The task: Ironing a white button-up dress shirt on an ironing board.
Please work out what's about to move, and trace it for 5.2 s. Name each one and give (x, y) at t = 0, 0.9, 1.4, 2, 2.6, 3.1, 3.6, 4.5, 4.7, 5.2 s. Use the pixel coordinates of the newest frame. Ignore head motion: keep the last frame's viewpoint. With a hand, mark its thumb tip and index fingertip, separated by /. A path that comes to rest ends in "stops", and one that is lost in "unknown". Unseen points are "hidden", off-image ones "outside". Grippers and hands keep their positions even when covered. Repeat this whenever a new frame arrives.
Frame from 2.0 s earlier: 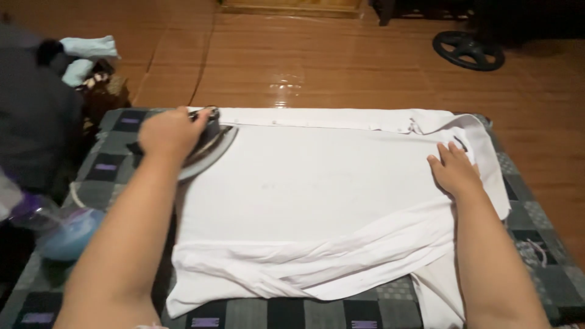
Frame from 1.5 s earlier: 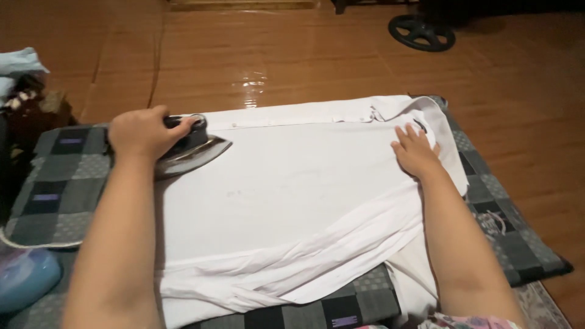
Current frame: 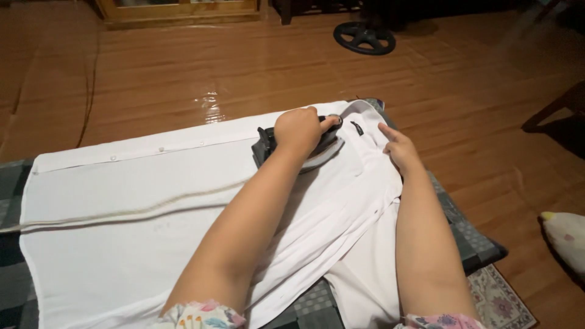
black and silver clothes iron: (300, 148) (333, 151) (246, 182) (61, 205) (184, 162) (89, 201) (106, 190) (112, 218) (108, 261) (116, 291)
white button-up dress shirt: (219, 215) (216, 228) (239, 228) (242, 229) (251, 218) (251, 224) (250, 223) (245, 216) (234, 226) (234, 226)
left hand: (338, 118)/(312, 124) (374, 130)/(348, 133) (282, 154)/(255, 160) (74, 166)/(29, 181) (215, 124)/(190, 145) (100, 143)/(81, 177) (123, 143)/(100, 170) (135, 181)/(109, 199) (134, 231)/(108, 236) (124, 271)/(89, 271)
right hand: (385, 153)/(380, 123) (390, 151)/(383, 122) (390, 150)/(384, 128) (397, 151)/(390, 128) (391, 151)/(385, 129) (396, 151)/(388, 130) (395, 146)/(388, 128) (383, 144)/(378, 123) (346, 152)/(334, 152) outside/(235, 307)

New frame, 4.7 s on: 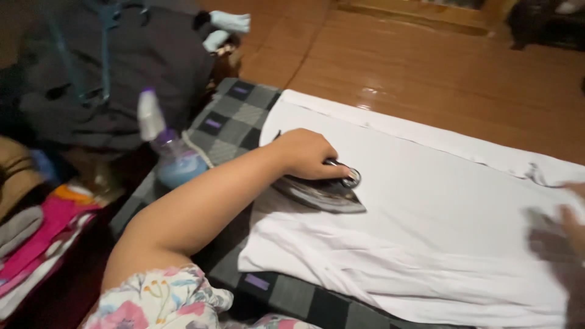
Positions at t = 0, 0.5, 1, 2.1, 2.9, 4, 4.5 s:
black and silver clothes iron: (316, 183) (304, 208) (345, 216) (421, 245) (304, 169) (293, 128) (389, 173)
left hand: (347, 173)/(320, 166) (319, 196)/(296, 182) (378, 215)/(351, 197) (486, 266)/(442, 245) (332, 150)/(302, 145) (321, 97)/(291, 105) (428, 162)/(407, 156)
right hand: (556, 217)/(534, 210) (389, 308)/(375, 279) outside/(391, 299) (531, 218)/(539, 190) (464, 228)/(466, 192) (511, 212)/(515, 191) outside

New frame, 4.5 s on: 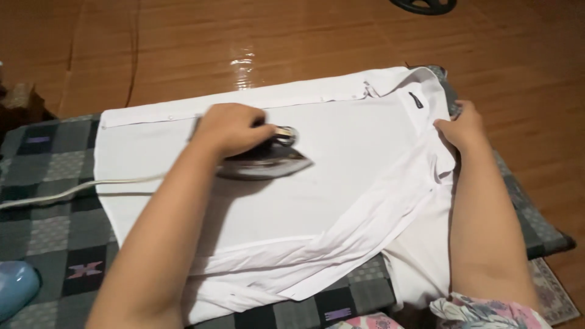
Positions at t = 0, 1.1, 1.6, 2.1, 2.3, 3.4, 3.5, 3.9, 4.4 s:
black and silver clothes iron: (254, 154) (235, 195) outside outside stops
white button-up dress shirt: (292, 192) (304, 185) (303, 187) (302, 189) (293, 194) (278, 181) (280, 182) (284, 177) (288, 184)
left hand: (273, 132)/(257, 132) (259, 171)/(243, 171) outside outside (4, 147)/outside (120, 126)/(132, 120) (124, 121)/(134, 116) (119, 112)/(106, 94) (153, 137)/(148, 127)
right hand: (439, 125)/(454, 103) (421, 123)/(434, 103) unknown

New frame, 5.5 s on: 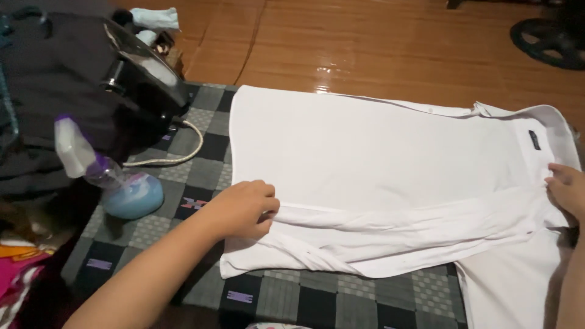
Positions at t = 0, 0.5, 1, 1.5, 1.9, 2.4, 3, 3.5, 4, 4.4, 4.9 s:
white button-up dress shirt: (388, 187) (391, 188) (396, 172) (401, 178) (401, 177) (400, 173) (388, 167) (386, 166) (392, 166) (393, 166) (389, 162)
left hand: (267, 221)/(264, 218) (274, 257)/(271, 243) (272, 124)/(281, 119) (266, 138)/(258, 119) (279, 153)/(256, 122) (246, 143)/(240, 126) (261, 96)/(258, 96) (258, 102)/(258, 91) (256, 95)/(262, 92) (260, 100)/(262, 98) (258, 94)/(257, 90)
right hand: (547, 178)/(547, 163) (577, 183)/(564, 179) (550, 156)/(539, 142) (565, 178)/(577, 166) (554, 220)/(563, 226) outside (512, 150)/(510, 149) (552, 165)/(546, 155) (546, 147)/(547, 151) (564, 145)/(568, 151) (539, 178)/(550, 184)

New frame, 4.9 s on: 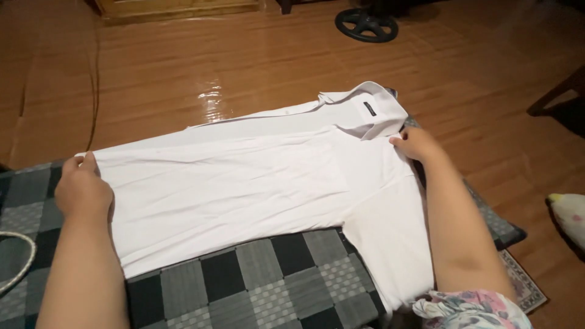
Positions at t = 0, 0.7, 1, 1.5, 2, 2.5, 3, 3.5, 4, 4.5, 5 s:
white button-up dress shirt: (274, 178) (268, 187) (267, 189) (274, 189) (274, 189) (270, 186) (269, 189) (272, 185) (269, 182) stops
left hand: (92, 165)/(91, 160) (147, 162)/(152, 165) (282, 249)/(282, 250) (197, 175)/(194, 156) (140, 168)/(133, 155) (135, 167)/(127, 155) (136, 163)/(127, 150) (109, 168)/(101, 158) (82, 169)/(85, 166) (71, 175)/(87, 173) (232, 211)/(232, 193)
right hand: (392, 141)/(401, 141) (383, 116)/(385, 114) (320, 253)/(310, 236) (350, 138)/(345, 130) (343, 130)/(344, 116) (363, 114)/(361, 111) (386, 121)/(385, 103) (393, 105)/(376, 104) (377, 111)/(378, 105) (382, 113)/(377, 107) (303, 197)/(298, 191)

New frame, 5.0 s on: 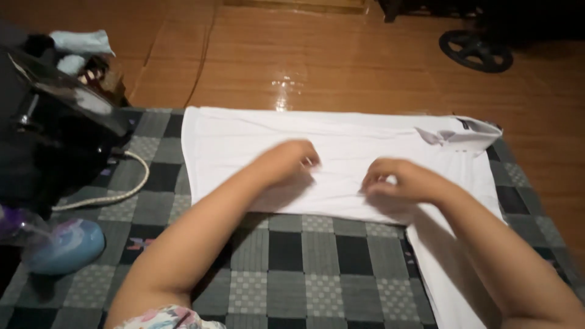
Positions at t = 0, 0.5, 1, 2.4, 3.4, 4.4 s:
left hand: (309, 182)/(313, 167) (323, 212)/(321, 210) (276, 209)/(274, 205) (211, 215)/(208, 214) (261, 130)/(248, 118) (255, 136)/(240, 120)
right hand: (371, 193)/(368, 186) (364, 221)/(358, 215) (314, 223)/(302, 207) (260, 275)/(228, 242) (381, 152)/(383, 136) (470, 163)/(469, 138)

